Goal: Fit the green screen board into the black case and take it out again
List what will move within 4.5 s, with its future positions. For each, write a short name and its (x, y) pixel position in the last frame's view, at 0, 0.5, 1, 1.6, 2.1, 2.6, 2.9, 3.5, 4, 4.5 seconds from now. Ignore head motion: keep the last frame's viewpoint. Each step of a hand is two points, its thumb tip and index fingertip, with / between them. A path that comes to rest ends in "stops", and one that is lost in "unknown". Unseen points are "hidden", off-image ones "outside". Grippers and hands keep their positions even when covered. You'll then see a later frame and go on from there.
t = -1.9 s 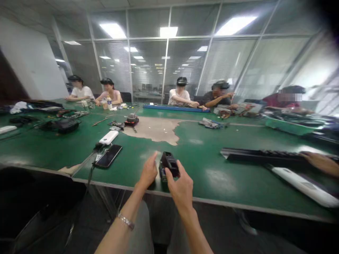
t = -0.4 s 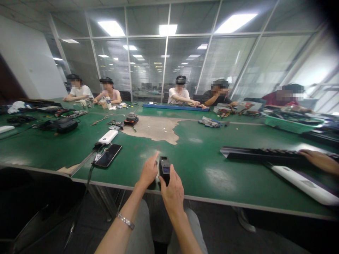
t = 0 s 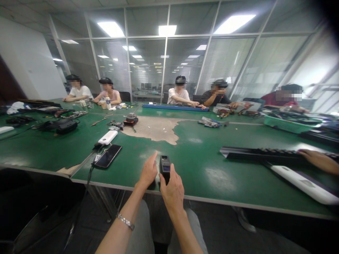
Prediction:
black plastic case: (165, 169) (169, 161) (182, 167) (181, 169) (181, 169) (171, 161) (166, 165) (166, 169) (165, 169) (167, 166)
right hand: (163, 175)/(172, 164) (167, 167)/(177, 158) (181, 172)/(189, 163) (178, 174)/(190, 164) (179, 174)/(188, 166) (169, 166)/(178, 158) (164, 169)/(173, 160) (163, 174)/(174, 163) (163, 174)/(171, 164) (164, 171)/(173, 161)

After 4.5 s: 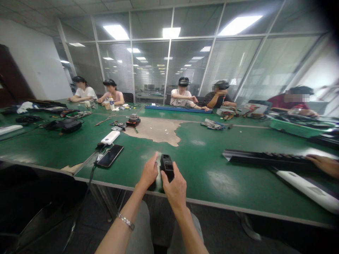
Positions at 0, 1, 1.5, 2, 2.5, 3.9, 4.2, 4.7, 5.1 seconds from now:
black plastic case: (167, 167) (181, 171) (182, 171) (171, 162) (167, 167) (165, 171) stops
right hand: (165, 172)/(174, 162) (180, 175)/(189, 166) (180, 175)/(188, 166) (169, 167)/(177, 158) (165, 172)/(173, 163) (163, 177)/(171, 165) stops

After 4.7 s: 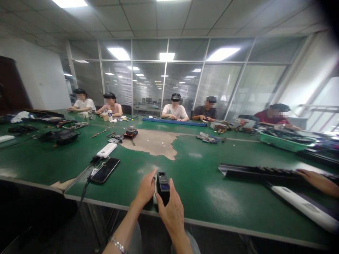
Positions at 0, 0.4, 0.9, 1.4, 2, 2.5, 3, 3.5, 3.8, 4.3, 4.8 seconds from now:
black plastic case: (163, 186) (163, 187) (163, 186) (177, 182) (178, 186) (178, 184) (164, 179) (162, 186) (162, 185) (162, 186) (171, 174)
right hand: (159, 194)/(171, 180) (159, 193)/(170, 179) (160, 191)/(169, 179) (176, 187)/(184, 177) (176, 192)/(186, 180) (176, 188)/(185, 180) (163, 184)/(170, 174) (161, 193)/(167, 181) (160, 191)/(169, 179) (161, 194)/(167, 180) (169, 182)/(178, 171)

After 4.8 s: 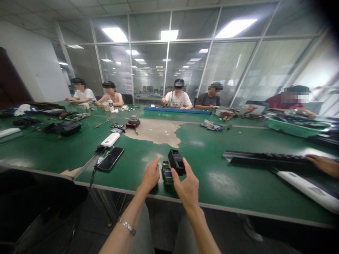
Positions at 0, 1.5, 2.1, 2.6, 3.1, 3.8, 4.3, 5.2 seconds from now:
black plastic case: (177, 162) (185, 171) (169, 166) (168, 172) (168, 174) (167, 172) (168, 168) (185, 173)
right hand: (175, 169)/(184, 158) (183, 175)/(191, 167) (168, 171)/(175, 161) (166, 179)/(173, 168) (167, 180)/(173, 169) (165, 178)/(172, 167) (166, 173)/(175, 163) (182, 178)/(193, 169)

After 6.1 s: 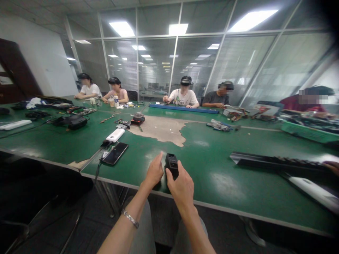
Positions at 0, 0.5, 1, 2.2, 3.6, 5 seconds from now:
black plastic case: (172, 166) (170, 170) (170, 170) (191, 172) (174, 165) (171, 168)
right hand: (169, 169)/(178, 161) (169, 177)/(177, 167) (168, 176)/(176, 165) (188, 176)/(201, 165) (174, 171)/(180, 161) (169, 174)/(179, 163)

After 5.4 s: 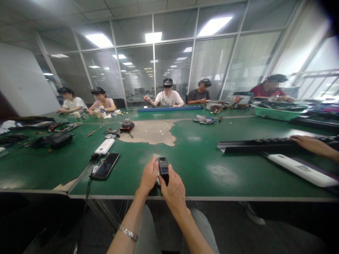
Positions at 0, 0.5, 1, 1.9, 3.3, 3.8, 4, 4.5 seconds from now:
black plastic case: (164, 170) (174, 158) (181, 169) (180, 169) (163, 170) (165, 169) (168, 158) (183, 167)
right hand: (163, 176)/(169, 164) (173, 165)/(181, 155) (180, 174)/(189, 164) (179, 173)/(187, 164) (160, 176)/(170, 161) (162, 173)/(171, 162) (167, 164)/(175, 153) (183, 171)/(189, 163)

